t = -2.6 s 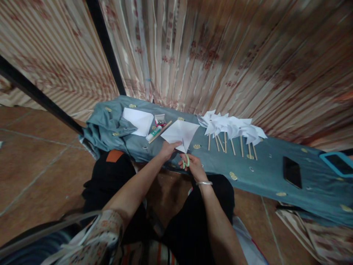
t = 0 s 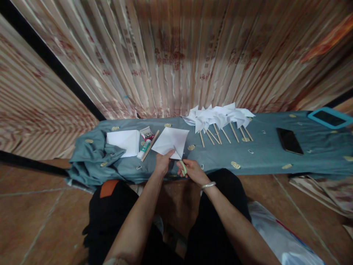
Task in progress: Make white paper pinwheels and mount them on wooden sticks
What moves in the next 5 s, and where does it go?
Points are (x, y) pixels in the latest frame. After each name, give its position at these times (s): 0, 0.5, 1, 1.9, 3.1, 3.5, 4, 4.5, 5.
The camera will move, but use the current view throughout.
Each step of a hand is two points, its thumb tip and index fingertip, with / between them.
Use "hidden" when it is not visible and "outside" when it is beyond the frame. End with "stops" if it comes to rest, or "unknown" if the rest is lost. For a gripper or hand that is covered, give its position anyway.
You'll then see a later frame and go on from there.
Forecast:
square sheet of white paper: (171, 141) (172, 141) (168, 142) (189, 153) (174, 132) (160, 123) stops
scissors with light green handles: (181, 162) (182, 162) (190, 166) (206, 145) (191, 130) (180, 148) (176, 149) stops
left hand: (176, 150)/(172, 146) (177, 150)/(172, 146) (173, 149)/(170, 143) (181, 156)/(177, 159) (168, 134)/(167, 134) (154, 126)/(153, 125) stops
right hand: (175, 163)/(178, 170) (175, 163)/(178, 169) (188, 171)/(190, 179) (196, 146)/(198, 144) (184, 132)/(186, 136) (176, 148)/(174, 151) (172, 151)/(171, 153) (172, 153)/(171, 154) (172, 154)/(171, 154)

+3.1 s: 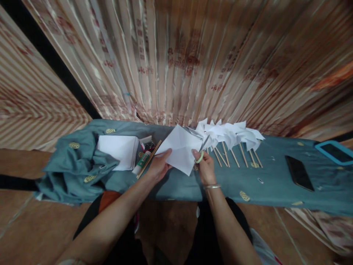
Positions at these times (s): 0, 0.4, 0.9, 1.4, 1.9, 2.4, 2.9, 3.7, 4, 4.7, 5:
square sheet of white paper: (181, 149) (166, 136) (167, 135) (167, 135) (167, 135) (166, 135) (171, 140) (171, 140) (174, 142) stops
scissors with light green handles: (202, 150) (186, 170) (181, 171) (181, 172) (181, 172) (181, 171) (182, 171) stops
left hand: (173, 149)/(172, 149) (159, 138)/(157, 136) (160, 138)/(159, 137) (160, 139)/(159, 135) (159, 138)/(158, 135) (159, 138)/(159, 135) (164, 142)/(163, 140) (164, 142)/(162, 139) (167, 144)/(166, 143) stops
right hand: (193, 151)/(194, 155) (182, 172)/(178, 171) (178, 174)/(174, 173) (178, 177)/(174, 175) (177, 179)/(174, 175) (176, 178)/(175, 176) (178, 176)/(175, 175) (176, 177)/(175, 175) (178, 175)/(176, 175) stops

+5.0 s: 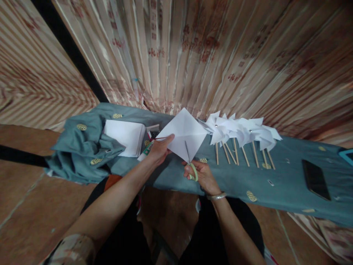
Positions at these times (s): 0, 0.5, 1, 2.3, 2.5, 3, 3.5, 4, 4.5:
square sheet of white paper: (184, 135) (184, 135) (184, 136) (184, 135) (179, 130) (175, 133) (187, 158) (195, 147) (185, 141)
scissors with light green handles: (190, 163) (191, 163) (191, 164) (190, 164) (190, 166) (214, 161) (216, 154) (221, 151) (205, 150)
left hand: (178, 135)/(175, 134) (177, 136)/(175, 134) (178, 136)/(175, 135) (178, 135)/(176, 135) (174, 131)/(171, 130) (167, 133)/(166, 131) (182, 151)/(180, 146) (176, 137)/(183, 140) (193, 151)/(188, 144)
right hand: (184, 166)/(182, 167) (185, 166)/(182, 167) (185, 166)/(183, 167) (184, 168)/(182, 168) (186, 170)/(183, 171) (210, 162)/(203, 162) (205, 161)/(208, 152) (208, 154)/(211, 151) (195, 151)/(198, 149)

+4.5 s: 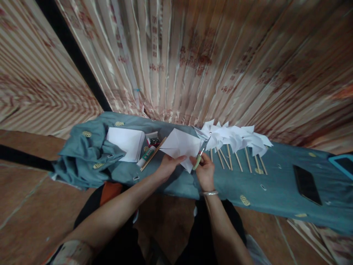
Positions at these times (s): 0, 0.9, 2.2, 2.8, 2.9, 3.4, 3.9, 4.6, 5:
square sheet of white paper: (181, 147) (177, 138) (171, 132) stops
scissors with light green handles: (200, 155) (189, 161) (176, 173) stops
left hand: (188, 157)/(184, 150) (176, 146)/(173, 144) (173, 142)/(171, 138) (174, 142)/(171, 140) (174, 143)/(171, 140) (173, 142)/(170, 140) stops
right hand: (191, 157)/(194, 154) (180, 166)/(182, 160) (169, 177)/(168, 175) stops

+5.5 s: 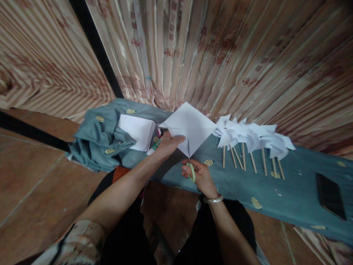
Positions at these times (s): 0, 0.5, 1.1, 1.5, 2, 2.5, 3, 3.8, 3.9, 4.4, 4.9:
square sheet of white paper: (188, 128) (187, 128) (189, 131) (190, 133) (191, 134) (191, 133) (191, 134) (190, 135) (189, 133) (180, 124) (193, 141)
scissors with light green handles: (190, 163) (190, 162) (191, 162) (191, 162) (192, 162) (192, 162) (192, 162) (192, 162) (191, 161) (201, 173) (232, 151)
left hand: (186, 138)/(183, 136) (186, 138)/(184, 135) (188, 141)/(186, 140) (188, 143)/(186, 140) (189, 143)/(187, 139) (189, 143)/(187, 140) (189, 144)/(187, 142) (189, 144)/(187, 141) (188, 142)/(186, 139) (178, 134)/(175, 128) (187, 147)/(186, 141)
right hand: (180, 168)/(181, 166) (180, 167)/(182, 166) (181, 167)/(182, 164) (182, 165)/(182, 164) (182, 164)/(182, 165) (182, 164)/(183, 164) (182, 164)/(183, 165) (182, 163)/(183, 166) (181, 165)/(183, 165) (194, 174)/(192, 175) (221, 151)/(222, 150)

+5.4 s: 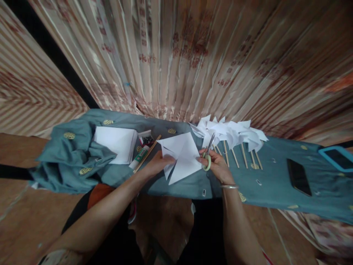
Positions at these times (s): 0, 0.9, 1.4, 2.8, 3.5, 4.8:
square sheet of white paper: (181, 156) (179, 148) (183, 153) (174, 147) (169, 139) (168, 135)
scissors with light green handles: (207, 153) (202, 151) (209, 150) (192, 172) (193, 171) (177, 172)
left hand: (176, 161)/(175, 156) (173, 156)/(172, 155) (176, 158)/(175, 157) (176, 158)/(173, 154) (173, 152)/(169, 145) (172, 150)/(169, 146)
right hand: (197, 160)/(199, 154) (192, 155)/(196, 152) (198, 154)/(202, 151) (182, 174)/(184, 170) (188, 171)/(184, 171) (173, 174)/(169, 175)

